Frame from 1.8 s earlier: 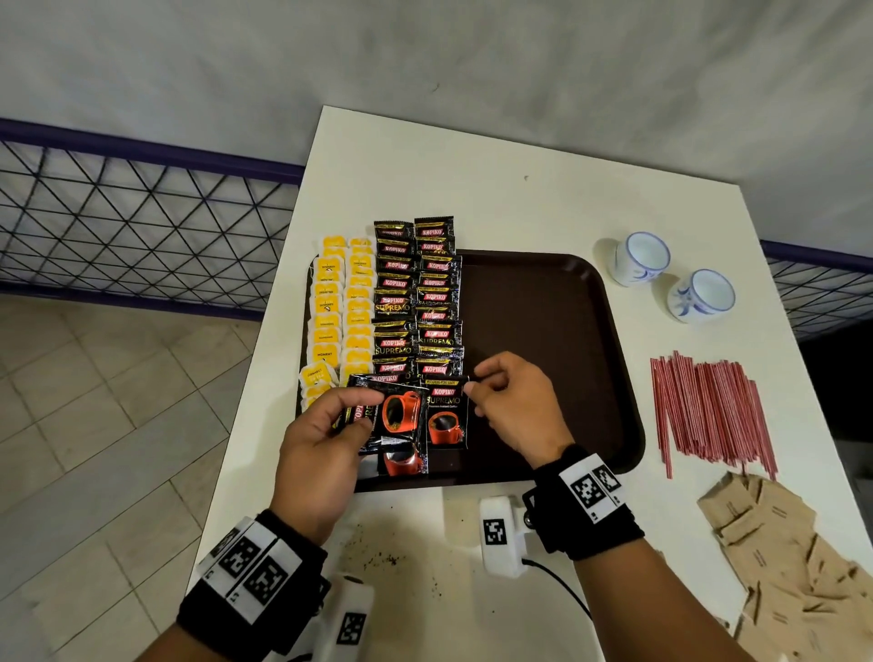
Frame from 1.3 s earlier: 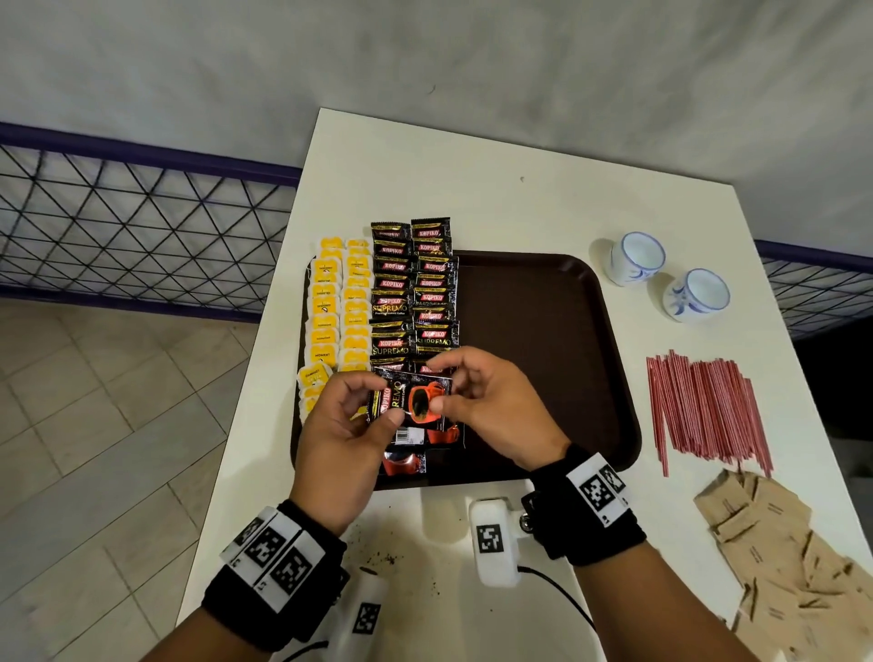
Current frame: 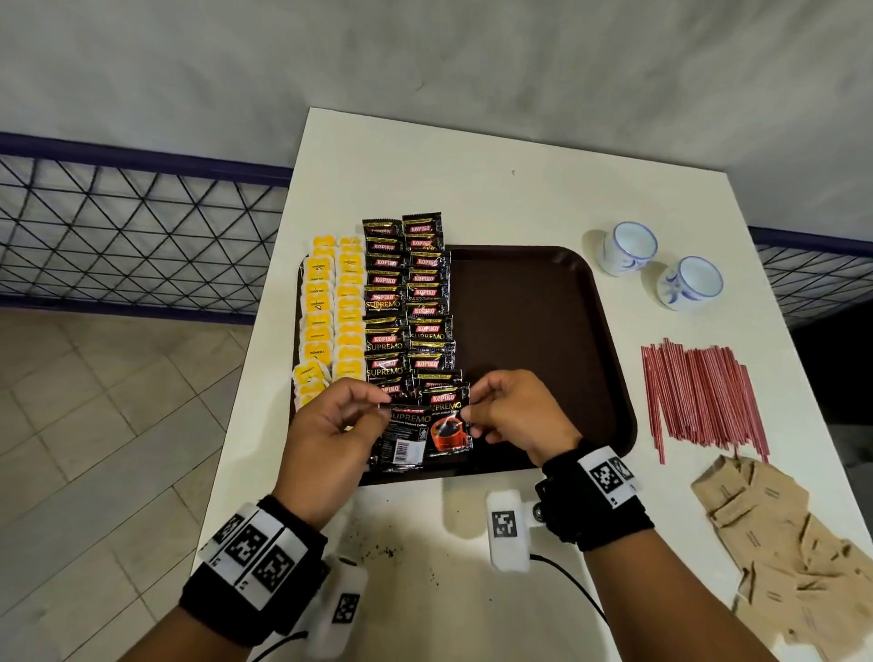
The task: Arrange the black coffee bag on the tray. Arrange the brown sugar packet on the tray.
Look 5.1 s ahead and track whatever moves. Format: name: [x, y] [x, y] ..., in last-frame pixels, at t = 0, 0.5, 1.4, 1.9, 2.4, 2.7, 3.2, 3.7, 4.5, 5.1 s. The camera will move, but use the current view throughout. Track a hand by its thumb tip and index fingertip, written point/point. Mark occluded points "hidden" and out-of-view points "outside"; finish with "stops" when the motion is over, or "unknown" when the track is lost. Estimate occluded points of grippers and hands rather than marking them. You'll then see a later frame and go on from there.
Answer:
black coffee sachet: [447, 420] [444, 417] [466, 428] [449, 428] [443, 428] stops
pile of brown sugar packets: [783, 553] [783, 553] [783, 553] [783, 553] [783, 553] [783, 553] [783, 553] [795, 549] [651, 534] [648, 537]
bunch of brown sugar packets: hidden hidden hidden hidden [652, 572] [652, 572] [652, 572] [652, 572] [518, 547] [519, 585]
left hand: [382, 412]/[388, 405] [424, 382]/[421, 373] [440, 422]/[439, 375] [408, 414]/[431, 377] [408, 410]/[429, 377] [440, 407]/[450, 384] [647, 608]/[667, 550] outside/[756, 648] [569, 648]/[626, 611] [479, 500]/[497, 483]
right hand: [463, 415]/[470, 405] [421, 432]/[436, 393] [482, 421]/[482, 408] [472, 421]/[466, 409] [462, 423]/[464, 400] [528, 427]/[536, 415] [853, 550]/outside [792, 560]/[834, 491] [627, 559]/[645, 487] [601, 536]/[611, 464]

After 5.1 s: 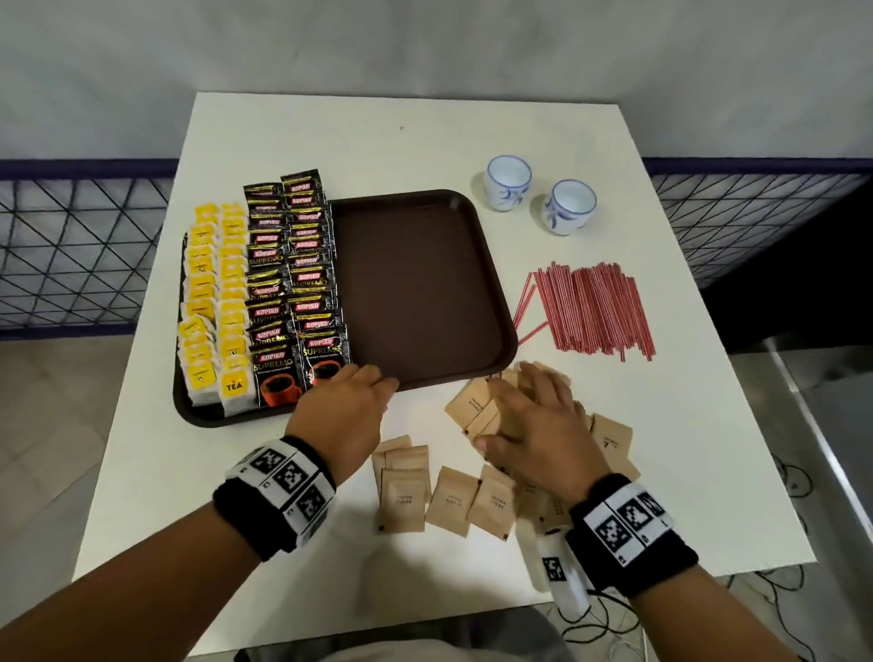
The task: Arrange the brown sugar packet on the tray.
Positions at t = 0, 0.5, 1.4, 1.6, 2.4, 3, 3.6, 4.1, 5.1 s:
dark brown tray: [344, 303] [321, 327] [317, 352] stops
pile of brown sugar packets: [535, 440] [543, 450] [526, 488] stops
bunch of brown sugar packets: hidden hidden [536, 402] [546, 388] [428, 357] [274, 327] [242, 305] [225, 305] [236, 312]
brown sugar packet: hidden hidden hidden hidden hidden [312, 323] [335, 255] [321, 247] [321, 249]
left hand: [366, 424]/[382, 406] [336, 444]/[356, 431] [335, 478]/[362, 461] [334, 482]/[360, 465] [449, 406]/[427, 313] [285, 325]/[291, 298] [244, 300]/[246, 274] [223, 302]/[234, 275] [236, 311]/[245, 285]
right hand: [478, 439]/[492, 376] [501, 443]/[510, 378] [537, 430]/[528, 398] [552, 415]/[542, 400] [435, 372]/[432, 350] [326, 318]/[320, 300] [355, 249]/[353, 240] [329, 232]/[329, 228] [336, 238]/[331, 224]

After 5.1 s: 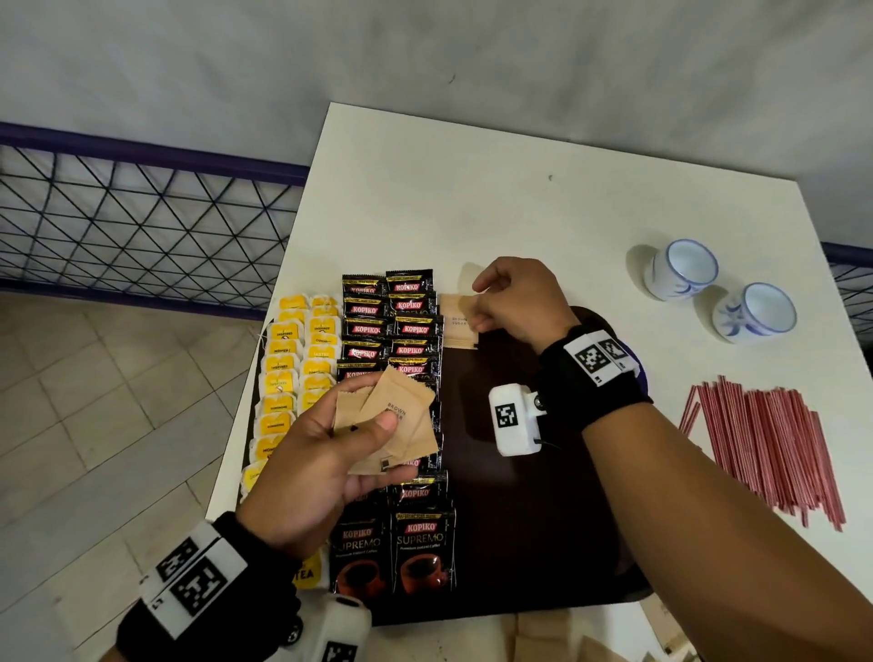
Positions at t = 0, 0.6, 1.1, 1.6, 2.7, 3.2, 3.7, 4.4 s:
bunch of brown sugar packets: [386, 422] [402, 399] [394, 407] [402, 405] [389, 405] [393, 402] [390, 400] [396, 406]
brown sugar packet: hidden [430, 360] [472, 343] [463, 340] [460, 321] stops
brown sugar packet: hidden hidden hidden hidden [477, 356] [462, 351] [461, 345] [460, 335]
brown sugar packet: hidden hidden hidden hidden hidden hidden [412, 389] [479, 366]
left hand: [390, 425]/[395, 382] [428, 395]/[418, 356] [407, 418]/[410, 371] [416, 416]/[414, 368] [385, 393]/[408, 366] [394, 401]/[403, 366] [411, 385]/[401, 361] [398, 404]/[398, 373]
right hand: [479, 312]/[477, 296] [445, 370]/[456, 358] [496, 336]/[490, 329] [492, 333]/[483, 323] [495, 357]/[500, 351] [478, 351]/[485, 345] [432, 385]/[440, 360] [501, 368]/[503, 365]

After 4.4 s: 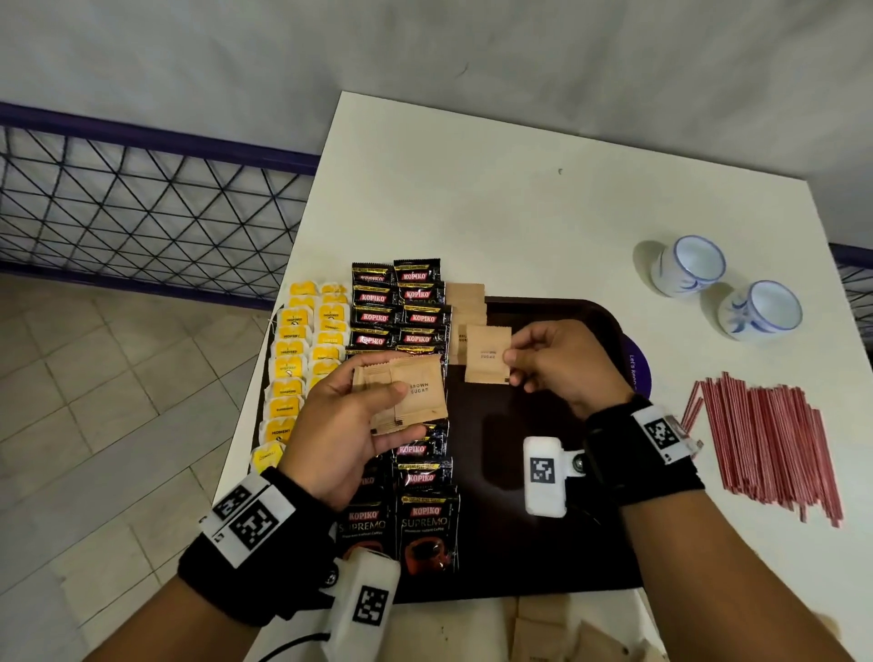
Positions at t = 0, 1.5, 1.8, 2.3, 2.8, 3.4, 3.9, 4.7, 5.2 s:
brown sugar packet: [487, 354] [465, 341] stops
brown sugar packet: hidden [487, 361] [472, 366] [469, 368] [466, 356] stops
brown sugar packet: hidden hidden hidden hidden [389, 399] [404, 404] [429, 409] [472, 405] [473, 406]
left hand: [406, 390]/[406, 360] [400, 385]/[414, 359] [405, 393]/[413, 362] [415, 392]/[412, 360] [396, 376]/[417, 358] [414, 399]/[414, 359] [429, 386]/[437, 375] [411, 423]/[426, 406] [538, 594]/[559, 560]
right hand: [507, 359]/[509, 355] [502, 360]/[505, 351] [487, 365]/[494, 356] [473, 353]/[484, 344] [504, 372]/[504, 367] [485, 372]/[495, 367] [456, 389]/[457, 375] [489, 387]/[492, 386] [702, 513]/[712, 512]

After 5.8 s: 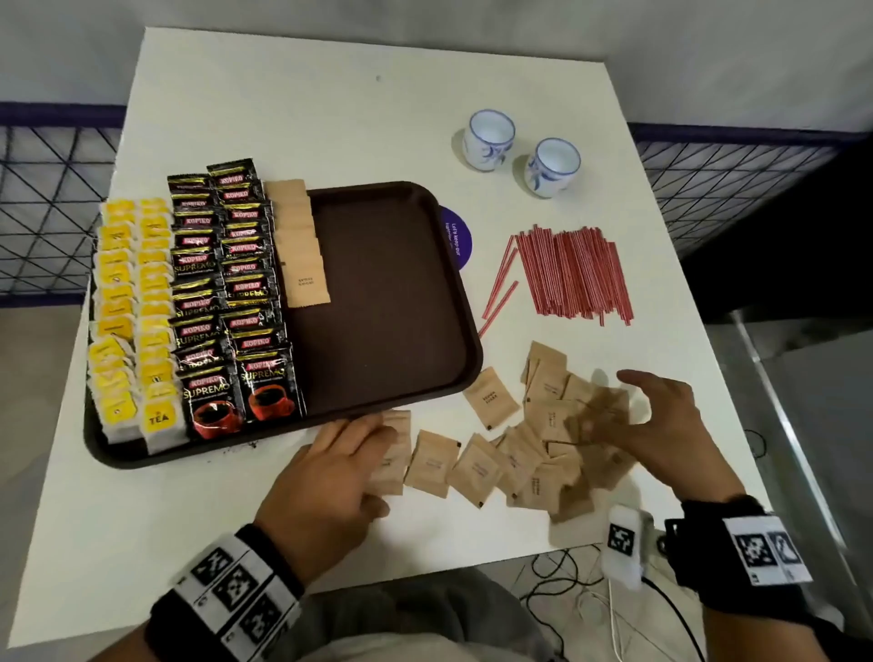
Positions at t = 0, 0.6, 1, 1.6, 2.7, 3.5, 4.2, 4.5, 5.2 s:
bunch of brown sugar packets: [389, 455] [382, 459] [376, 463] [381, 410] [234, 318] [203, 317] [214, 328] [227, 325] [211, 314]
bunch of brown sugar packets: hidden [581, 408] [592, 392] [622, 329] hidden hidden hidden hidden hidden
brown sugar packet: hidden hidden hidden hidden [348, 260] [320, 299] [307, 294] [300, 290] [299, 282]
left hand: [389, 502]/[399, 428] [380, 523]/[381, 444] [386, 482]/[382, 442] [387, 433]/[392, 387] [225, 306]/[224, 260] [195, 301]/[180, 242] [207, 315]/[197, 258] [213, 319]/[198, 254] [197, 295]/[186, 252]
right hand: [590, 432]/[616, 374] [560, 425]/[580, 369] [586, 410]/[598, 392] [621, 342]/[636, 327] [350, 262]/[344, 250] [326, 289]/[315, 281] [317, 278]/[306, 267] [300, 261]/[305, 254] [297, 287]/[305, 273]

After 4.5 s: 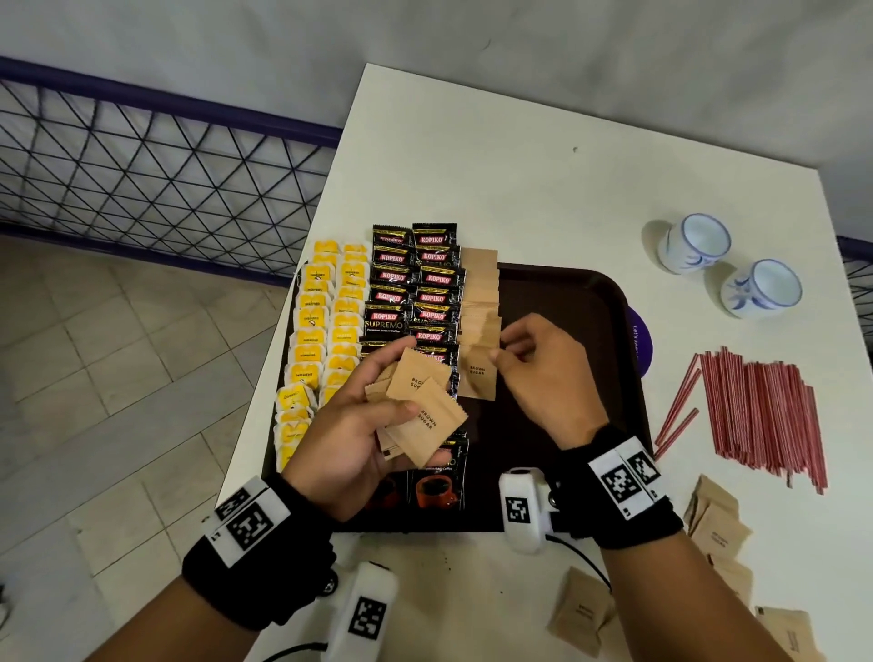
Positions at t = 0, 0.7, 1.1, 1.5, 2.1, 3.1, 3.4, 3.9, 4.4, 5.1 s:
bunch of brown sugar packets: [417, 407] [402, 389] [387, 399] [386, 409] [384, 406] [407, 391] [410, 402] [390, 408] [389, 412] [411, 418]
brown sugar packet: hidden [488, 377] [488, 396] [477, 395] stops
brown sugar packet: hidden hidden hidden hidden hidden hidden [457, 359] [487, 425] [480, 419] [480, 428]
left hand: [420, 410]/[420, 339] [410, 382]/[405, 330] [396, 398]/[389, 344] [396, 409]/[390, 353] [393, 407]/[390, 352] [420, 397]/[410, 341] [426, 397]/[425, 338] [401, 409]/[398, 353] [401, 412]/[398, 358] [438, 413]/[434, 364]
right hand: [492, 348]/[498, 342] [493, 383]/[505, 371] [508, 392]/[504, 389] [496, 388]/[498, 383] [505, 349]/[506, 346] [465, 346]/[471, 343] [474, 362]/[482, 354] [508, 422]/[511, 421] [500, 415]/[497, 414] [469, 398]/[475, 392]

